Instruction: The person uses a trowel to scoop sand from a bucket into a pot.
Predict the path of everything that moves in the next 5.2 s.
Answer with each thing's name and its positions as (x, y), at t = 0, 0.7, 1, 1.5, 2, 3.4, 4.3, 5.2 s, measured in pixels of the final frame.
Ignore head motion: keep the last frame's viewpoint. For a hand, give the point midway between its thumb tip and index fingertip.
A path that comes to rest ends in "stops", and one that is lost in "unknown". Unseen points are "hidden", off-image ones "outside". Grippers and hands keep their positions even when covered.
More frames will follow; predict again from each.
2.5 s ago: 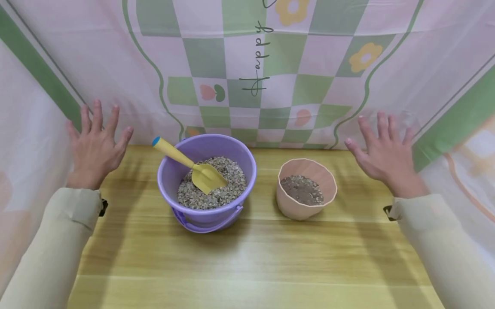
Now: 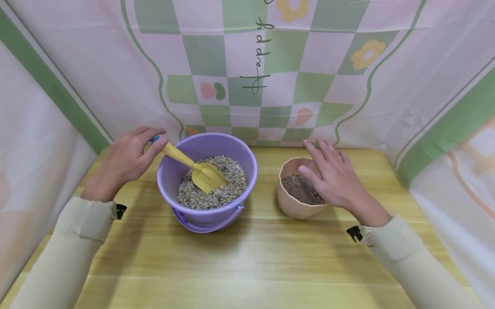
left hand: (176, 136) (179, 152) (181, 150) (185, 147) (188, 149) (196, 166) (195, 169) (188, 164)
right hand: (313, 153) (294, 158) (281, 162) (267, 165) (260, 168) unknown

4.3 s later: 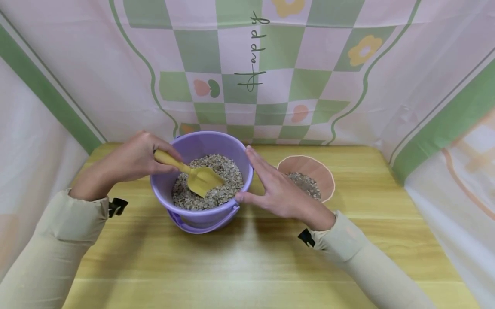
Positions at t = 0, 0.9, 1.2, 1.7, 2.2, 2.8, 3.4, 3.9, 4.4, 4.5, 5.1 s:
yellow toy trowel with blue tip: (191, 172) (183, 170) (180, 167) (177, 166) (177, 167) (174, 166) (178, 170) (178, 170) (185, 175) stops
left hand: (190, 169) (182, 164) (180, 162) (177, 159) (177, 161) (174, 159) (178, 161) (180, 162) (187, 168) stops

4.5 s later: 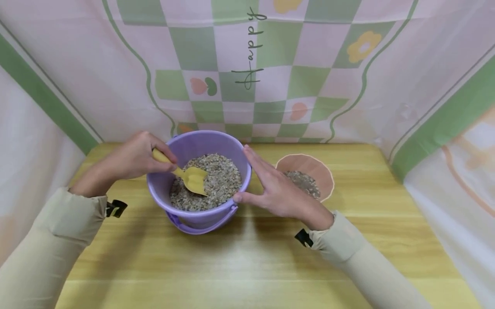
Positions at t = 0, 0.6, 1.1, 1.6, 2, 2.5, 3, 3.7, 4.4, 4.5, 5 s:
yellow toy trowel with blue tip: (183, 174) (183, 175) (183, 175) (193, 178) (192, 179) (193, 178) (197, 178) (198, 177) stops

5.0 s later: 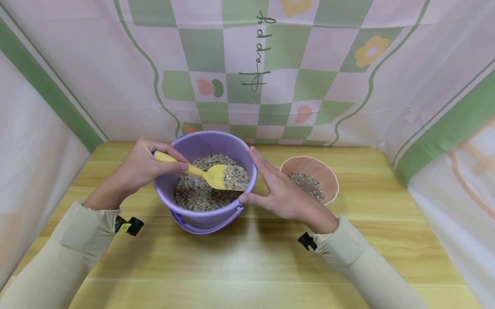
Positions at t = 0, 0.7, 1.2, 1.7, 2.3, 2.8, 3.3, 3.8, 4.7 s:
yellow toy trowel with blue tip: (204, 174) (203, 174) (200, 172) (199, 166) (201, 161) (205, 159) (212, 157) (221, 156) (244, 154)
left hand: (197, 166) (193, 167) (191, 165) (188, 161) (187, 154) (191, 151) (196, 149) (206, 147) (230, 144)

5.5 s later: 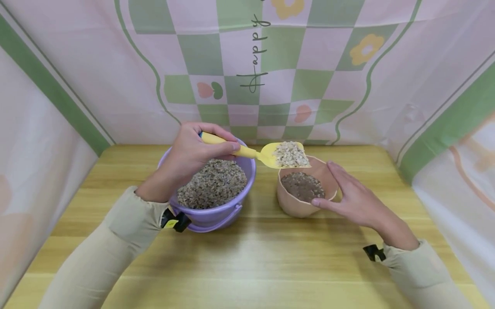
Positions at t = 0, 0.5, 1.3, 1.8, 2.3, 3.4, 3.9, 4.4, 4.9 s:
yellow toy trowel with blue tip: (259, 155) (267, 156) (270, 155) (274, 152) (275, 151) (277, 151) (281, 154) (283, 153) (273, 147)
left hand: (248, 145) (258, 146) (266, 145) (269, 141) (273, 140) (279, 141) (286, 145) (291, 145) (277, 136)

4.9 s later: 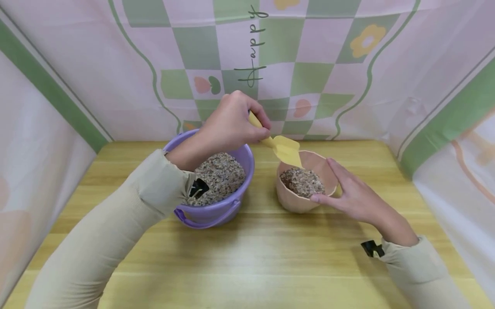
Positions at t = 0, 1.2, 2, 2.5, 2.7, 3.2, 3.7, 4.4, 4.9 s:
yellow toy trowel with blue tip: (274, 143) (231, 133) (198, 138) (185, 144) (176, 145) (168, 147) (165, 150) (169, 149) (170, 152)
left hand: (279, 132) (227, 122) (193, 126) (180, 133) (175, 137) (170, 140) (170, 143) (178, 147) (179, 148)

